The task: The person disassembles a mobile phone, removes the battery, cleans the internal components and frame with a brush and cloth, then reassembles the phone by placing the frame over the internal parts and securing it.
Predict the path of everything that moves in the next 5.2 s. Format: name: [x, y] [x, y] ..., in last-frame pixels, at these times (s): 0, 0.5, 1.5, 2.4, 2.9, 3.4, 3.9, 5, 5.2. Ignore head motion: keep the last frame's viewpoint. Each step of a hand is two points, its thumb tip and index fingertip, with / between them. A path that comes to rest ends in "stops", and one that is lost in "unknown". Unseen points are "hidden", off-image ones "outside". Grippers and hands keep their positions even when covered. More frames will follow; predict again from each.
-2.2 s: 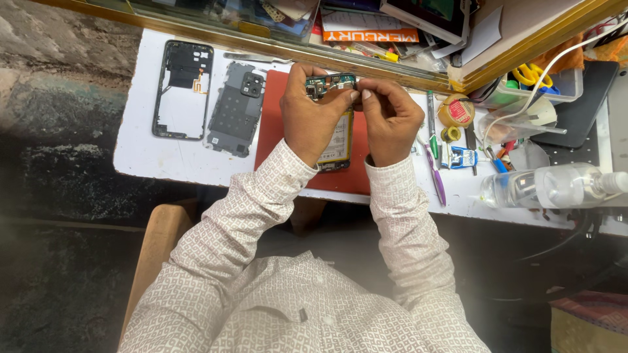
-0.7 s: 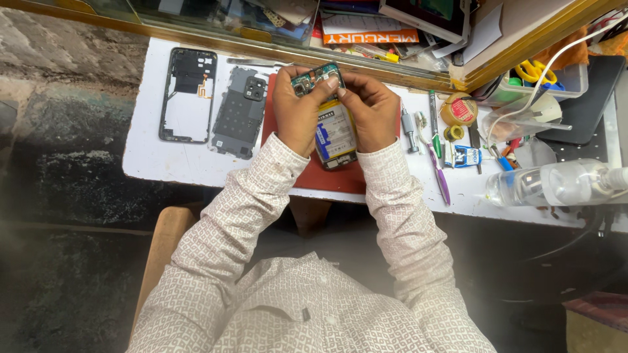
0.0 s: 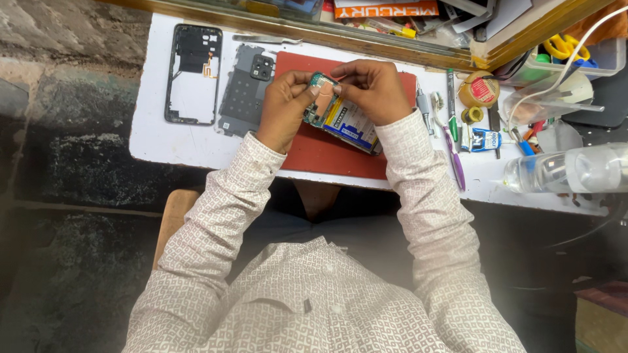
opened phone with exposed battery: [343, 116] [336, 109] [342, 125] [338, 136] [336, 140] [337, 140] [337, 140] [331, 139] [331, 139]
left hand: [318, 86]/[319, 79] [320, 85]/[323, 74] [310, 110]/[310, 101] [310, 130]/[309, 104] [308, 131]/[310, 111] [312, 120]/[310, 115] [313, 122]/[311, 117] [304, 165]/[305, 118] [304, 163]/[304, 119]
right hand: [336, 90]/[333, 75] [332, 79]/[332, 71] [325, 159]/[337, 85] [355, 137]/[360, 116] [350, 139]/[346, 125] [349, 134]/[346, 120] [350, 142]/[337, 121] [345, 133]/[328, 118] [344, 133]/[329, 118]

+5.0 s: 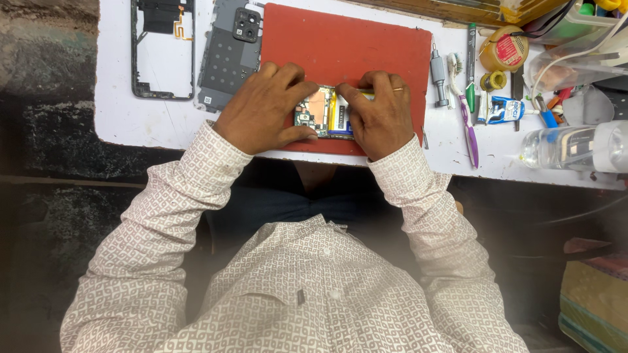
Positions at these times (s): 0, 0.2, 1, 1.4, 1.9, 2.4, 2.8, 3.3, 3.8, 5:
left hand: [312, 142]/[313, 87] [312, 140]/[312, 89] [311, 141]/[311, 88] [313, 109]/[307, 72] [310, 88]/[303, 85] [305, 84]/[300, 83] [302, 88]/[296, 88] [314, 135]/[299, 90] [305, 147]/[298, 87] [308, 148]/[308, 90]
right hand: [358, 105]/[340, 88] [357, 106]/[340, 88] [352, 104]/[335, 93] [353, 108]/[335, 94] [346, 110]/[344, 84] [344, 109]/[333, 89] [344, 113]/[328, 90] [335, 138]/[347, 76] [334, 150]/[333, 89] [334, 145]/[331, 93]

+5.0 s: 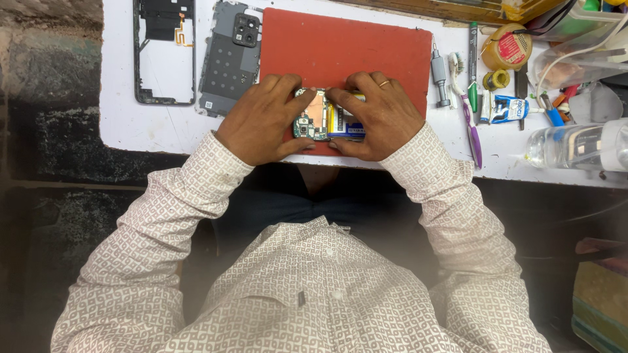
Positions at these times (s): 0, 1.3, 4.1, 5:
opened phone with exposed battery: [342, 116] [359, 109] stops
metal tweezers: hidden outside hidden [356, 146]
right hand: [336, 145]/[332, 93] [461, 153]/[467, 147] [397, 150]/[399, 140] [356, 156]/[355, 137]

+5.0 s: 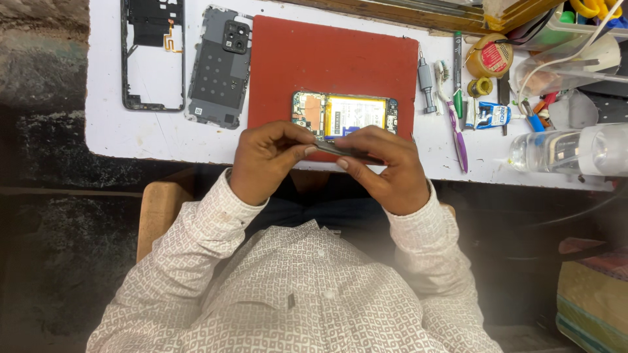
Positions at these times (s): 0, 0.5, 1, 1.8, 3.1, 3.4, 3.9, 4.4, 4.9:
opened phone with exposed battery: [345, 117] [341, 120] [336, 121] stops
metal tweezers: [341, 151] [357, 104] [344, 97] [324, 97] [320, 96] stops
left hand: [309, 149]/[311, 141] [294, 93]/[291, 87] [301, 91]/[297, 93] [301, 95]/[298, 95] [295, 99]/[300, 95] [293, 88]/[295, 85] [300, 92]/[298, 98] [301, 93]/[297, 98] [299, 97]/[294, 100]
right hand: [343, 160]/[341, 142] [354, 112]/[354, 92] [343, 99]/[338, 86] [332, 100]/[327, 93] stops

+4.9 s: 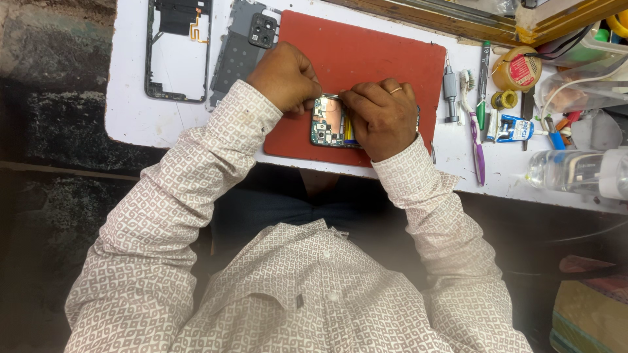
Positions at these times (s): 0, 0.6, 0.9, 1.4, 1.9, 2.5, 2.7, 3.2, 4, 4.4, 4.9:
metal tweezers: [335, 95] [334, 89] [362, 82] [360, 104] [345, 112] [346, 110] [358, 109] [363, 114] [384, 76] [385, 73] [372, 72]
left hand: [314, 93]/[309, 96] [313, 85]/[308, 90] [307, 85]/[311, 84] [304, 104]/[319, 93] [304, 105]/[318, 92] [306, 105]/[326, 88] [307, 105]/[326, 89] [321, 157]/[327, 94] [313, 141]/[334, 90] stops
right hand: [350, 99]/[343, 94] [348, 94]/[343, 86] [367, 91]/[364, 80] [366, 108]/[361, 97] [355, 119]/[343, 97] [359, 116]/[343, 95] [366, 114]/[352, 95] [362, 119]/[356, 96] [358, 90]/[354, 85] [363, 91]/[354, 85] [352, 88]/[353, 89]

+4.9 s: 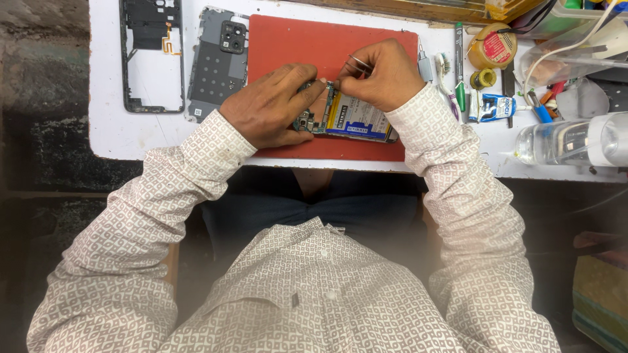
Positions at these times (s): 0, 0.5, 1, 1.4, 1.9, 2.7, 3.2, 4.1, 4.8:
metal tweezers: [360, 66] [357, 71] [359, 71] [399, 47] [436, 59] [478, 27] outside stops
left hand: [308, 138]/[319, 83] [309, 139]/[323, 84] [309, 139]/[321, 86] [307, 147]/[314, 89] [297, 126]/[292, 72] [288, 51]/[272, 29] outside outside unknown
right hand: [342, 84]/[343, 84] [346, 83]/[345, 85] [336, 85]/[339, 87] [399, 62]/[390, 44] [432, 67]/[437, 51] [478, 27]/[479, 4] outside outside unknown

